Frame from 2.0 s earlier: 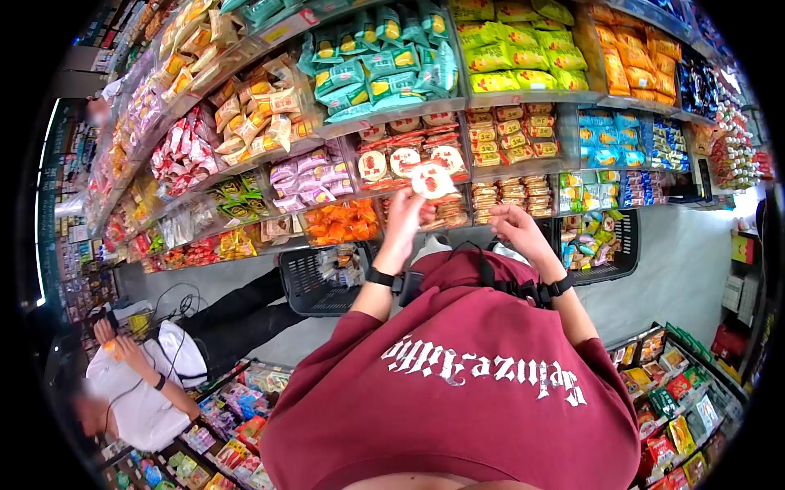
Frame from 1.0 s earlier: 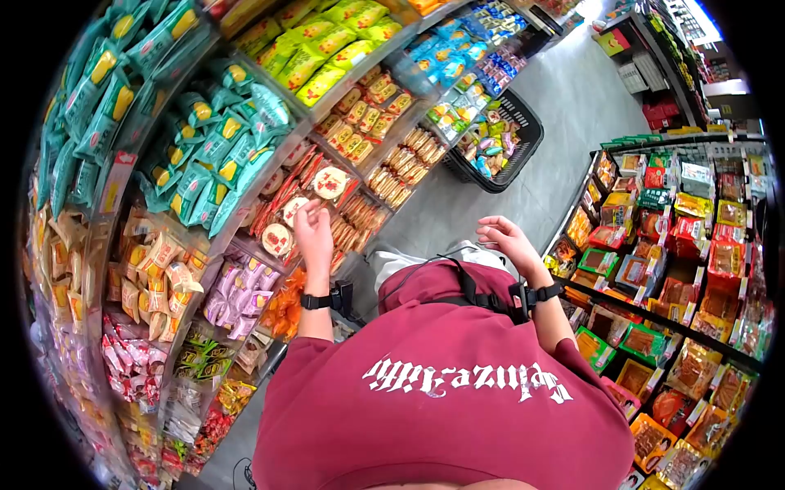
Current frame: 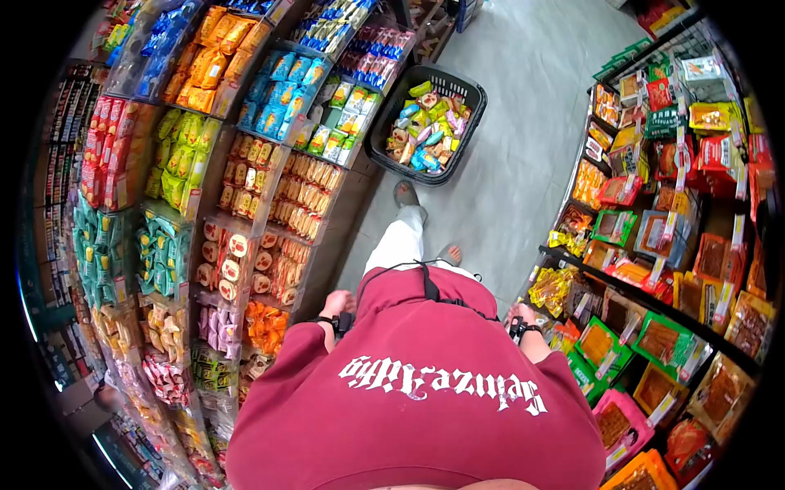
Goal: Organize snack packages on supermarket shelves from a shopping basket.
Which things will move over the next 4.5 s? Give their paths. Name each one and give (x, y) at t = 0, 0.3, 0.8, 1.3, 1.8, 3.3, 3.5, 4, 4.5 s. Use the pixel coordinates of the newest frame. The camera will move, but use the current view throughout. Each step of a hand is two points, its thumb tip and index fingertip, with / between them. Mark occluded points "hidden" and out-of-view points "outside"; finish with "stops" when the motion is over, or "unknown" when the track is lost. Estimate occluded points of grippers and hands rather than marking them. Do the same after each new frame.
left hand: (354, 291)/(355, 293) (364, 221)/(365, 224) (359, 176)/(362, 179) (393, 194)/(396, 196) (439, 130)/(441, 131) (414, 138)/(402, 134) (423, 136)/(414, 141) (427, 124)/(418, 133) (430, 123)/(431, 130)
right hand: (510, 303)/(512, 306) (519, 204)/(518, 202) (511, 156)/(510, 159) (469, 102)/(474, 104) (439, 113)/(444, 97) (437, 126)/(434, 115) (438, 121)/(437, 109) (437, 118)/(438, 110) (438, 116)/(442, 115)

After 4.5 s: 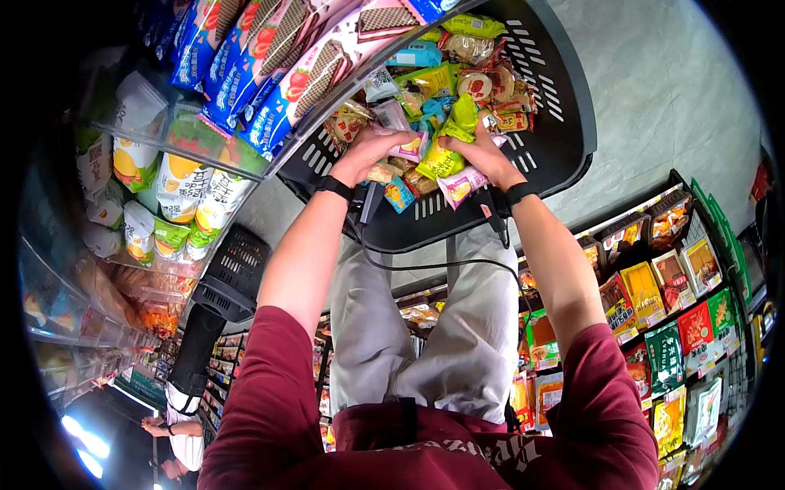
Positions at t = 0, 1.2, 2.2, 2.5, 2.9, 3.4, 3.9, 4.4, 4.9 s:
pair of pink snack packets: (400, 132) outside outside outside (265, 459) (232, 443) (188, 436) (147, 410) (135, 390)
lime green snack packet: (462, 116) outside outside (336, 487) (274, 458) (241, 434) (170, 419) (134, 405) (138, 401)
lime green snack packet: (446, 147) (445, 489) outside (351, 485) (289, 460) (255, 439) (185, 426) (148, 412) (150, 406)
lime green snack packet: (434, 164) (412, 475) outside (345, 478) (287, 452) (258, 435) (191, 427) (154, 410) (153, 400)
pink snack packet: (462, 185) outside outside outside (297, 478) (263, 458) (186, 444) (155, 437) (160, 427)
left hand: (411, 138)/(408, 134) (268, 453)/(254, 400) outside/(311, 487) (312, 478)/(304, 466) (268, 442)/(258, 430) (235, 424)/(231, 415) (191, 413)/(190, 405) (149, 386)/(148, 379) (133, 367)/(133, 360)
right hand: (438, 142)/(453, 111) outside/(420, 440) outside outside/(321, 470) (272, 464)/(267, 442) (240, 438)/(243, 424) (170, 424)/(178, 414) (134, 411)/(136, 396) (138, 405)/(137, 390)

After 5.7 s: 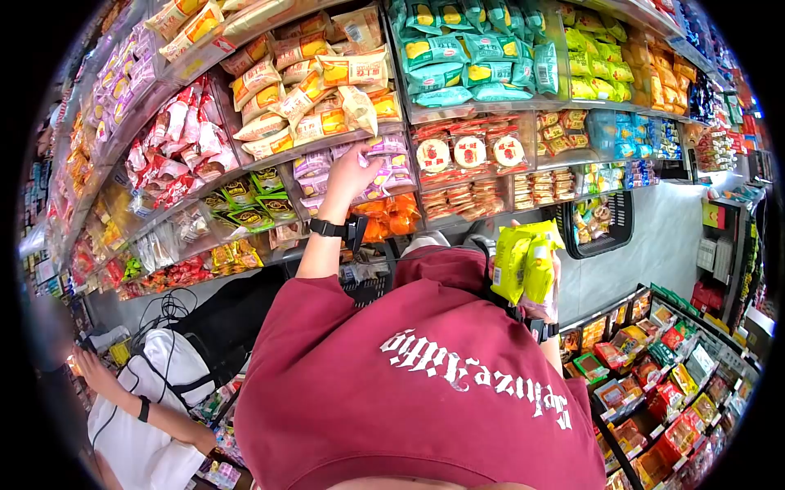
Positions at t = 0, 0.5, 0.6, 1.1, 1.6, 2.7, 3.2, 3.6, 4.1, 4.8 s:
pair of pink snack packets: (383, 152) (365, 179) (368, 187) (362, 183) (353, 169) (362, 160) stops
lime green snack packet: (540, 239) (535, 239) (537, 243) (543, 236) (534, 227) (530, 204) (571, 233) (589, 185) (612, 116) (634, 86)
lime green snack packet: (537, 272) (528, 290) (531, 294) (540, 289) (525, 279) (548, 294) (591, 301) (606, 258) (608, 228) (652, 184)
lime green snack packet: (508, 265) (510, 281) (514, 290) (525, 289) (500, 271) (550, 286) (604, 298) (621, 247) (624, 210) (672, 170)
pink snack packet: (545, 301) (563, 308) (569, 312) (580, 305) (556, 302) (593, 311) (632, 312) (647, 282) (651, 247) (685, 195)
left hand: (382, 162)/(366, 148) (384, 174)/(365, 178) (389, 182)/(375, 184) (387, 193)/(379, 189) (382, 185)/(369, 179) (563, 219)/(552, 196) (596, 245)/(588, 217) (611, 201)/(605, 165) (632, 133)/(633, 97) (651, 87)/(647, 68)
right hand: (549, 241)/(511, 222) (549, 276)/(512, 247) (556, 286)/(516, 252) (563, 284)/(527, 257) (541, 269)/(509, 231) (579, 284)/(547, 257) (626, 296)/(594, 285) (644, 247)/(614, 232) (643, 208)/(615, 198) (681, 168)/(664, 163)

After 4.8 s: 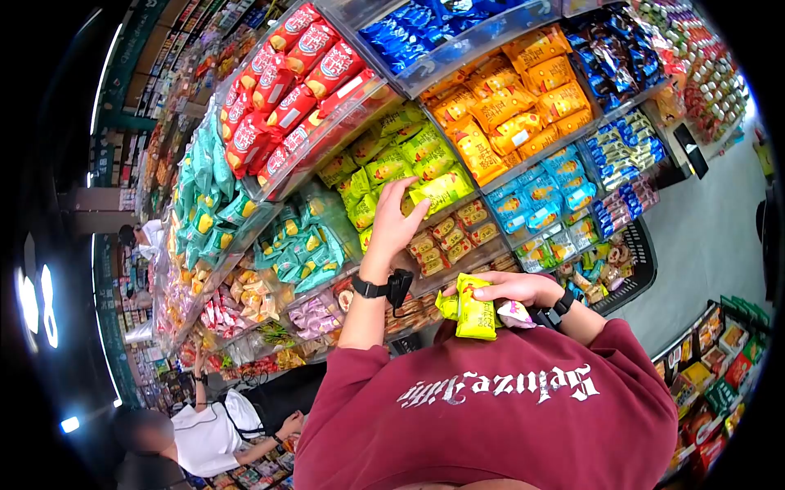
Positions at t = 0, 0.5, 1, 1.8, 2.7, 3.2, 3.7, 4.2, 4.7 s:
lime green snack packet: (475, 307) (477, 270) (452, 282) (407, 274) (409, 137) (419, 147) stops
lime green snack packet: (448, 305) (450, 267) (437, 273) (430, 306) (470, 244) (441, 226) (425, 162) (439, 173) (439, 173)
pink snack packet: (514, 315) (514, 285) (476, 302) (455, 328) (501, 274) (455, 262) (451, 225) (517, 241) (496, 222)
left hand: (423, 203)/(413, 180) (427, 207)/(416, 188) (409, 299)/(419, 270) (380, 301)/(375, 279) (397, 153)/(374, 141) (424, 269)/(411, 235) (383, 196)/(373, 184) (404, 241)/(404, 235) (448, 254)/(447, 232)
right hand: (468, 295)/(446, 296) (470, 246)/(446, 255) (441, 264)/(426, 276) (408, 307)/(409, 291) (470, 227)/(458, 224) (426, 219)/(447, 208) (417, 184)/(438, 165) (509, 208)/(495, 218) (494, 199)/(482, 208)

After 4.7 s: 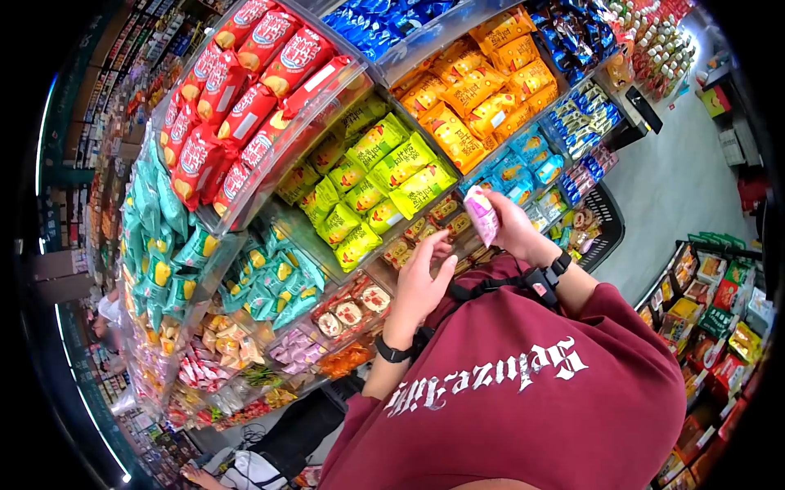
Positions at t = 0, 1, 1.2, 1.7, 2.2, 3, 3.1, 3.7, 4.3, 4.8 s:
pink snack packet: (482, 214) (441, 311) (444, 323) (443, 342) (469, 359) (370, 363) (336, 372) (291, 350) hidden hidden
left hand: (448, 259)/(441, 236) (411, 333)/(408, 319) (410, 345)/(407, 334) (419, 364)/(417, 359) (468, 385)/(452, 374) (369, 383)/(358, 373) (340, 387)/(333, 379) (267, 348)/(265, 341) (408, 377)/(406, 366) (512, 389)/(506, 385)
right hand: (481, 191)/(469, 202) (433, 330)/(431, 315) (437, 335)/(438, 324) (439, 353)/(440, 348) (480, 368)/(476, 355) (431, 373)/(428, 367) (420, 387)/(416, 382) (425, 407)/(424, 401) (499, 407)/(498, 398) (582, 394)/(585, 387)

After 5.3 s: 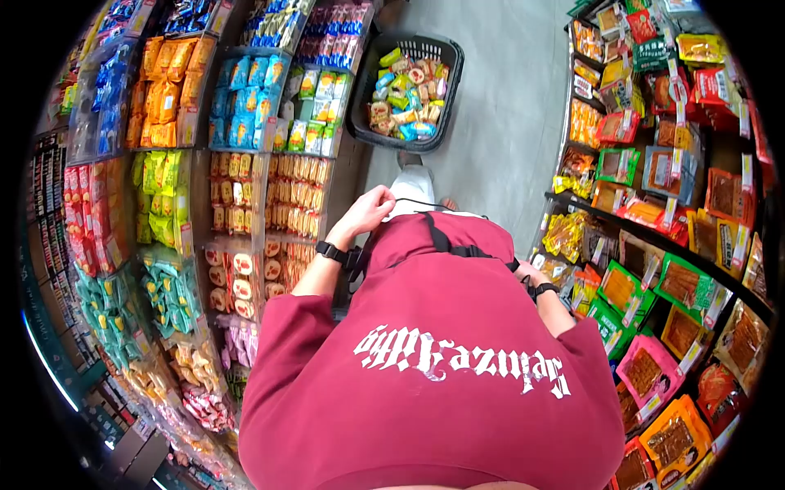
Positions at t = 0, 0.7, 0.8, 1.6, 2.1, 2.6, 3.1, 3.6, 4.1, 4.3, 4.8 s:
teal snack packet: hidden hidden hidden (420, 107) (420, 107) (420, 107) (420, 107) (422, 107) (402, 83) (406, 91) hidden
left hand: (391, 202)/(390, 202) (283, 57)/(291, 54) (286, 110)/(290, 111) (463, 240)/(461, 237) (426, 202)/(424, 199) (416, 190)/(415, 191) (420, 126)/(411, 126) (432, 123)/(405, 133) (429, 118)/(413, 131) (427, 117)/(411, 130) (412, 113)/(403, 128)
right hand: (498, 265)/(496, 262) (509, 147)/(511, 146) (507, 121)/(508, 119) (487, 75)/(481, 73) (474, 81)/(472, 78) (463, 87)/(463, 87) (426, 90)/(429, 90) (421, 109)/(416, 96) (400, 86)/(399, 77) (408, 92)/(395, 82) (399, 110)/(384, 104)

